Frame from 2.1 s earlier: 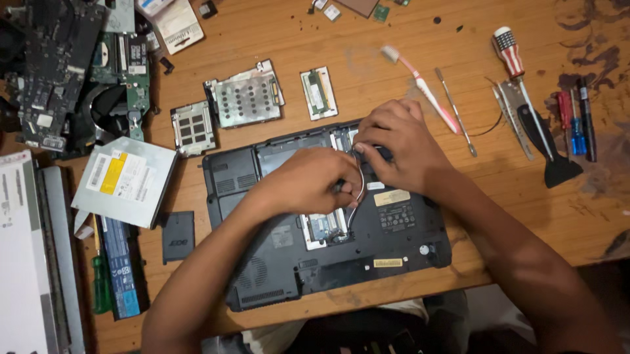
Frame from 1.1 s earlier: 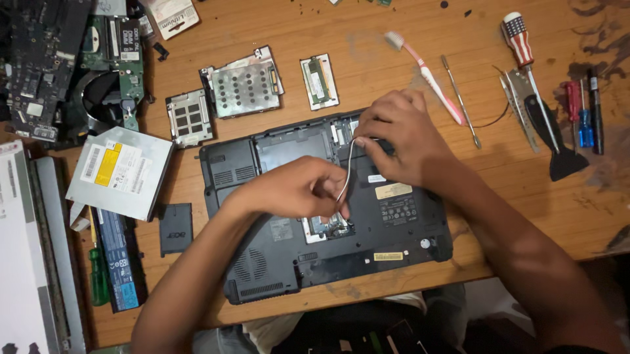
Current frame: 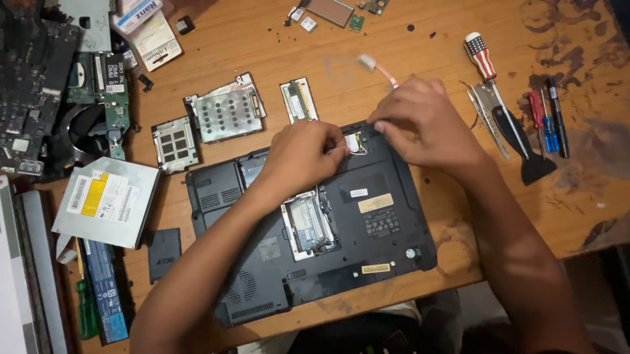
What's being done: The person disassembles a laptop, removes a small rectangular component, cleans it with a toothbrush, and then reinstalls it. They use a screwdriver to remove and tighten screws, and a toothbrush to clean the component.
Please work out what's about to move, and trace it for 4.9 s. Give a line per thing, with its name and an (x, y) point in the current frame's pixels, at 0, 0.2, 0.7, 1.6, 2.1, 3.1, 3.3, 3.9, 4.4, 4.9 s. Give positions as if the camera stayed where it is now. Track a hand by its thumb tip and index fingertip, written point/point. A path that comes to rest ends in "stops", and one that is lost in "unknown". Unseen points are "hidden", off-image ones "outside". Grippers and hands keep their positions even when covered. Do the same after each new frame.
white antenna wire: (339, 155) (347, 151) (320, 162) (322, 164) (323, 165) (319, 181) (318, 183) (320, 181) (322, 178) (325, 165)
left hand: (344, 151)/(341, 151) (342, 149)/(341, 147) (323, 135)/(330, 138) (329, 143)/(332, 141) (335, 141)/(339, 132) (341, 151)/(336, 140) (342, 153)/(336, 144) (338, 141)/(331, 144) (340, 140)/(333, 143) (339, 134)/(336, 136)
right hand: (380, 129)/(376, 122) (373, 145)/(369, 137) (377, 132)/(372, 125) (382, 140)/(370, 138) (368, 153)/(363, 148) (366, 134)/(365, 129) (364, 137)/(362, 132) (360, 154)/(362, 142) (361, 147)/(362, 139) (367, 129)/(366, 115)

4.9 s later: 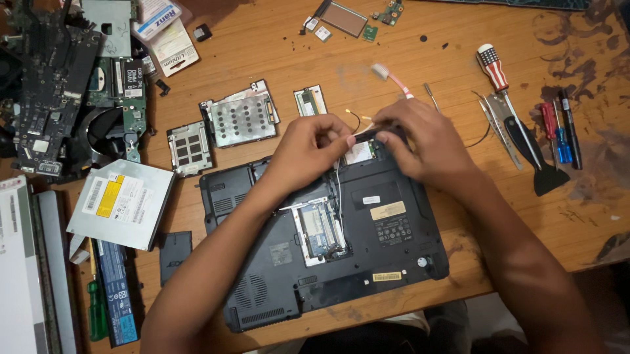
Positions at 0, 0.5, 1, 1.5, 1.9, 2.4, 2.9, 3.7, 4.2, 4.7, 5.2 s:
stars-and-stripes screwdriver: (500, 86) (500, 86) (500, 86) (500, 86) (500, 86) (500, 86) (500, 86) (514, 83) (556, 59) (422, 81) (412, 79)
white antenna wire: (338, 172) (333, 164) (339, 166) (401, 260) (379, 290) (374, 312) (367, 247) (331, 176) stops
black antenna wire: (334, 182) (330, 178) (329, 178) (328, 178) (330, 179) hidden hidden (304, 187) stops
left hand: (352, 141)/(349, 143) (336, 132)/(335, 130) (340, 124)/(341, 124) (325, 115)/(333, 130) (337, 124)/(342, 134) (368, 300)/(383, 279) (372, 212)/(367, 206) (335, 130)/(334, 124) (360, 95)/(364, 92) (378, 128)/(386, 124) (377, 134)/(385, 128)
right hand: (381, 137)/(380, 123) (361, 175)/(360, 165) (343, 213)/(340, 207) (387, 299)/(387, 296) (406, 340)/(407, 344) (507, 321)/(492, 309) (502, 183)/(506, 175) (512, 98)/(523, 93) (495, 63)/(495, 57) (406, 95)/(400, 93) (396, 104)/(390, 98)

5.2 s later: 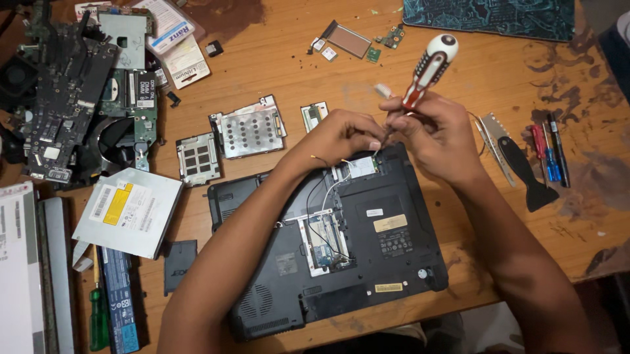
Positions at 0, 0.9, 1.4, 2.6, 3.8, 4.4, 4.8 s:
stars-and-stripes screwdriver: (413, 96) (424, 105) (413, 94) (426, 91) (471, 88) (440, 107) (434, 108)
left hand: (377, 147)/(384, 142) (382, 141)/(384, 140) (392, 143)/(375, 135) (390, 148)/(392, 129) (350, 118)/(356, 112) (381, 158)/(389, 149) (384, 162)/(393, 153)
right hand: (396, 119)/(390, 113) (409, 122)/(423, 103) (392, 120)/(396, 111) (405, 120)/(399, 111) (424, 115)/(423, 108) (409, 134)/(409, 128) (406, 135)/(409, 128)

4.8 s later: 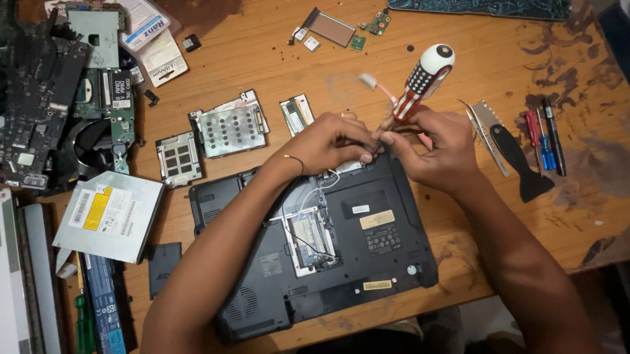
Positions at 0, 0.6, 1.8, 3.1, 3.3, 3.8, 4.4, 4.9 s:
stars-and-stripes screwdriver: (406, 106) (395, 124) (390, 118) (392, 111) (409, 103) (475, 84) (456, 41) (442, 71)
left hand: (368, 161)/(376, 151) (368, 167)/(372, 154) (378, 164)/(363, 149) (379, 156)/(370, 136) (372, 153)/(374, 138) (364, 158)/(368, 150) (339, 112)/(341, 110) (340, 114)/(343, 111)
right hand: (386, 132)/(389, 126) (383, 149)/(377, 134) (375, 150)/(374, 132) (385, 143)/(380, 123) (391, 129)/(381, 120) (429, 112)/(422, 103) (448, 71)/(453, 80) (445, 92)/(453, 90)

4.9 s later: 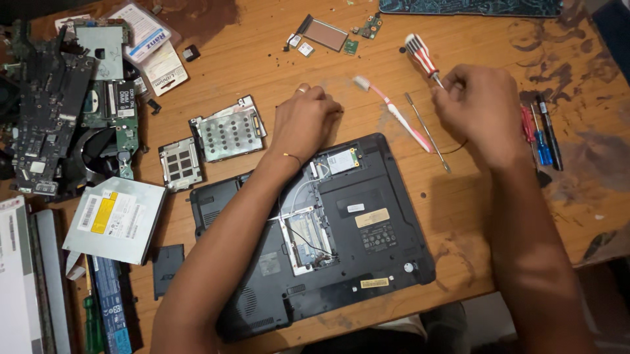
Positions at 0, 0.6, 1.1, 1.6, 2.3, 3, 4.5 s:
stars-and-stripes screwdriver: (430, 69) (437, 91) (426, 94) stops
small white-labelled wireless card: (343, 160) (343, 160) (343, 160) (341, 161) (341, 163) (349, 131) (323, 105)
left hand: (335, 115)/(338, 112) (332, 113)/(340, 108) (326, 105)/(328, 101) (311, 100)/(311, 94) (316, 103)/(314, 101) (283, 82)/(283, 77) (324, 122)/(322, 94)
right hand: (437, 90)/(445, 88) (440, 116)/(453, 120) (429, 108)/(440, 103) (359, 174)/(350, 146) (361, 171)/(353, 151) (366, 140)/(367, 121) (391, 103)/(400, 98)

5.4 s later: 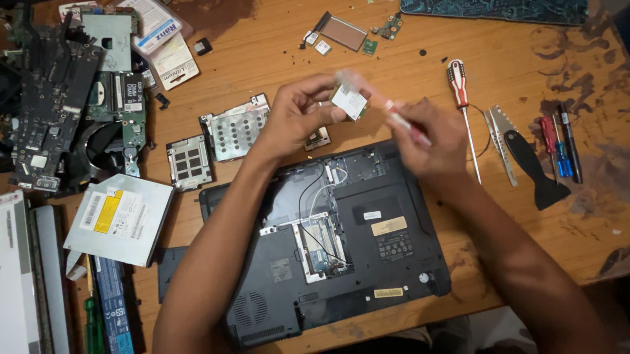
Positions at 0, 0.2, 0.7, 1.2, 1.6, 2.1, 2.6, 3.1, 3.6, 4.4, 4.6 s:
small white-labelled wireless card: (349, 101) (349, 99) (327, 84) (357, 123) (329, 124) (316, 170) (305, 164) (329, 184) (316, 172) (319, 179) (316, 179)
pink and white toothbrush: (392, 111) (388, 121) (395, 117) (388, 129) (366, 155) (357, 181) (364, 189) (355, 208) (355, 210) (348, 216) (387, 181)
left hand: (344, 115)/(351, 78) (343, 115)/(351, 80) (325, 99)/(331, 68) (352, 134)/(361, 104) (323, 136)/(325, 104) (312, 182)/(314, 149) (303, 178)/(307, 147) (322, 198)/(332, 171) (308, 188)/(321, 155) (314, 190)/(328, 162) (314, 192)/(324, 157)
right hand: (392, 120)/(398, 111) (387, 125)/(396, 131) (392, 128)/(404, 123) (385, 140)/(398, 133) (371, 155)/(390, 157) (361, 180)/(376, 184) (363, 184)/(373, 187) (361, 194)/(360, 184) (359, 197)/(360, 191) (358, 203)/(358, 196) (381, 165)/(394, 162)

